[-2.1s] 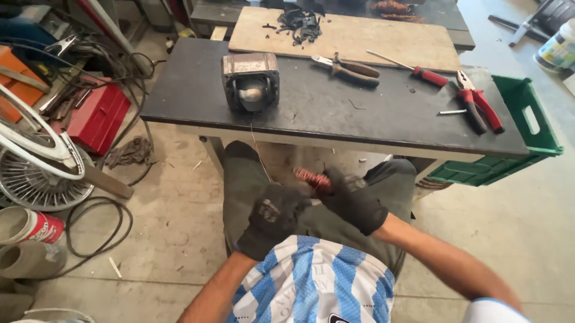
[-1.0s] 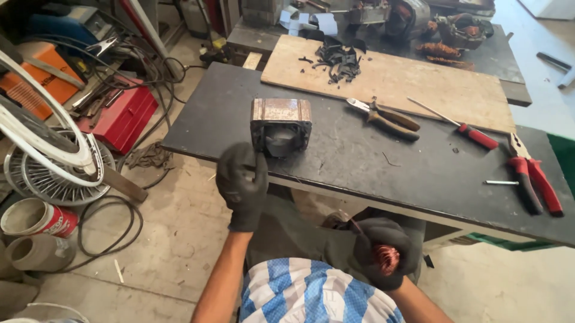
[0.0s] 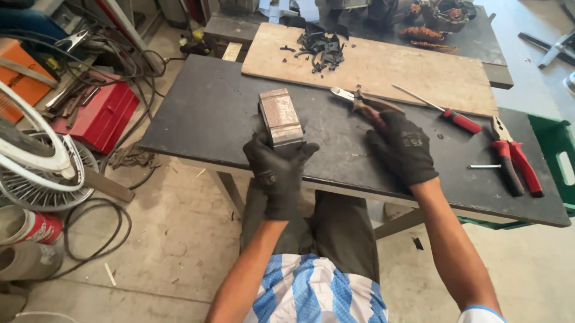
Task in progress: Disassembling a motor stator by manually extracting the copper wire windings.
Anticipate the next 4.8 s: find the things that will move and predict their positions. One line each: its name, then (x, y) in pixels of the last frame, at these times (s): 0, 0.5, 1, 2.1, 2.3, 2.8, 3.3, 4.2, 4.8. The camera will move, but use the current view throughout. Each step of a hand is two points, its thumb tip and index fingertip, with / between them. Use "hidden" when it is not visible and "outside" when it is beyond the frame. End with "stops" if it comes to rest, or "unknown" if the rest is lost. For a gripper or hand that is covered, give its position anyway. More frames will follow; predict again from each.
wound copper wire bundle: (376, 119) (389, 133) stops
left hand: (319, 148)/(265, 137) (225, 156)/(224, 149) (255, 157)/(256, 146) (244, 139)/(240, 133) (256, 156)/(248, 150) (267, 159)/(258, 152) (259, 156)/(254, 152) (247, 117)/(252, 109) (258, 134)/(256, 123)
right hand: (367, 139)/(377, 112) (315, 147)/(308, 143) (300, 134)/(301, 129) (301, 144)/(302, 143) (303, 143)/(299, 144) (305, 143)/(308, 142) (304, 140)/(305, 147) (351, 115)/(346, 112) (369, 118)/(370, 68)

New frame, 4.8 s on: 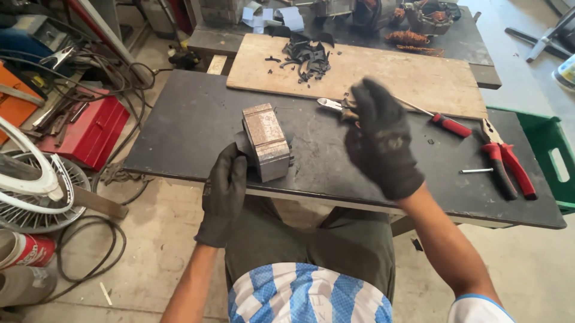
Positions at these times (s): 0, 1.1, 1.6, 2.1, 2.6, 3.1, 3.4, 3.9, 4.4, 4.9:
left hand: (242, 155)/(241, 141) (241, 170)/(236, 157) (251, 177)/(247, 164) (240, 169)/(232, 153) (243, 148)/(242, 145) (238, 144)/(241, 124) (244, 155)/(244, 125) (239, 140)/(239, 128) (244, 159)/(242, 131) (245, 153)/(247, 135)
right hand: (356, 132)/(353, 84) (303, 139)/(305, 128) (290, 135)/(289, 139) (281, 137)/(280, 136) (290, 120)/(290, 125) (280, 134)/(273, 118) (277, 129)/(271, 115) (280, 134)/(277, 123) (276, 137)/(272, 126) (291, 130)/(291, 127)

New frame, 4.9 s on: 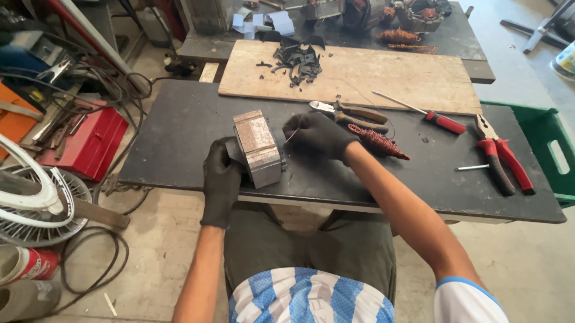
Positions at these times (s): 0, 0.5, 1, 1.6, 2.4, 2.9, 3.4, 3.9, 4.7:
metal motor stator: (257, 148) (259, 149) (259, 149) (258, 148) (258, 147) (246, 133) (244, 125) (252, 127) (250, 132)
left hand: (237, 160)/(238, 142) (247, 185)/(243, 173) (248, 182)/(240, 175) (237, 141)/(237, 133) (212, 133)/(215, 134) (237, 136)/(229, 124) (239, 159)/(230, 130) (237, 162)/(246, 143) (229, 157)/(227, 159)
right hand: (283, 134)/(283, 132) (276, 147)/(275, 145) (268, 148)/(259, 139) (276, 147)/(266, 133) (279, 149)/(283, 150) (268, 121)/(273, 125) (263, 104)/(261, 107) (279, 127)/(270, 117) (339, 151)/(320, 153)

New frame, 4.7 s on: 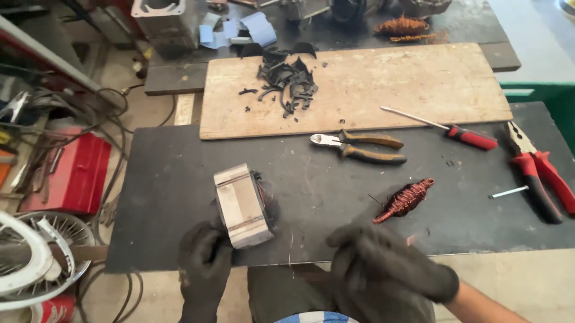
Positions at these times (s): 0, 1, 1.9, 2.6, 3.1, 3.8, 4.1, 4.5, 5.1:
metal motor stator: (244, 205) (244, 210) (209, 228) stops
left hand: (225, 240)/(224, 242) (276, 242)/(246, 205) (255, 297)/(219, 266) outside/(290, 315) (268, 317)/(272, 302) (126, 321)/(114, 288) (163, 237)/(173, 198) (121, 293)/(138, 263) outside
right hand: (360, 236)/(337, 239) (343, 306)/(342, 256) outside (251, 279)/(253, 258) (234, 267)/(235, 247) (215, 252)/(228, 259) (206, 266)/(221, 267) outside outside

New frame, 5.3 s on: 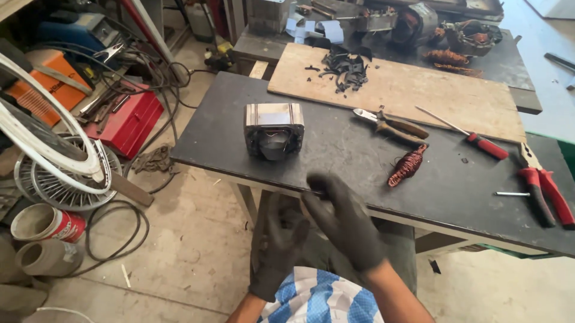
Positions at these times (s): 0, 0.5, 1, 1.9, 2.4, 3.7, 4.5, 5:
left hand: (307, 220)/(281, 193) (304, 241)/(306, 236) (227, 133)/(229, 120) (248, 115)/(243, 114) (269, 163)/(250, 155) (273, 93)/(280, 87) (282, 100)/(282, 96) (254, 103)/(248, 108)
right hand: (302, 201)/(307, 179) (294, 166)/(294, 145) (269, 160)/(270, 160) (273, 177)/(272, 161) (297, 251)/(304, 263) (266, 152)/(268, 162) (279, 158)/(281, 144) (276, 177)/(275, 173)

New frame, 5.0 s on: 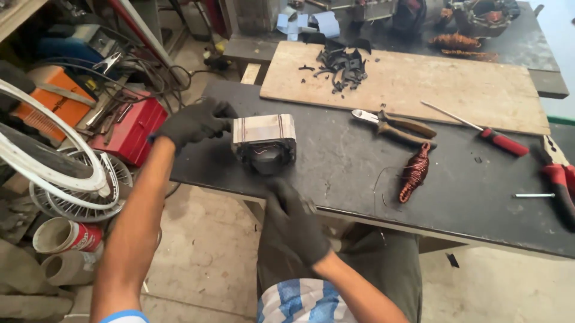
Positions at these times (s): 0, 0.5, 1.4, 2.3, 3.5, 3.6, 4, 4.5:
left hand: (239, 118)/(235, 123) (288, 207)/(266, 182) (220, 162)/(219, 166) (247, 117)/(247, 117) (286, 244)/(288, 228) (269, 225)/(276, 204) (266, 102)/(270, 98) (235, 126)/(241, 118)
right hand: (267, 198)/(267, 192) (324, 290)/(319, 279) (286, 169)/(288, 163) (263, 186)/(264, 178) (282, 180)/(284, 156) (287, 180)/(286, 159) (276, 172)/(283, 182) (278, 192)/(272, 168)

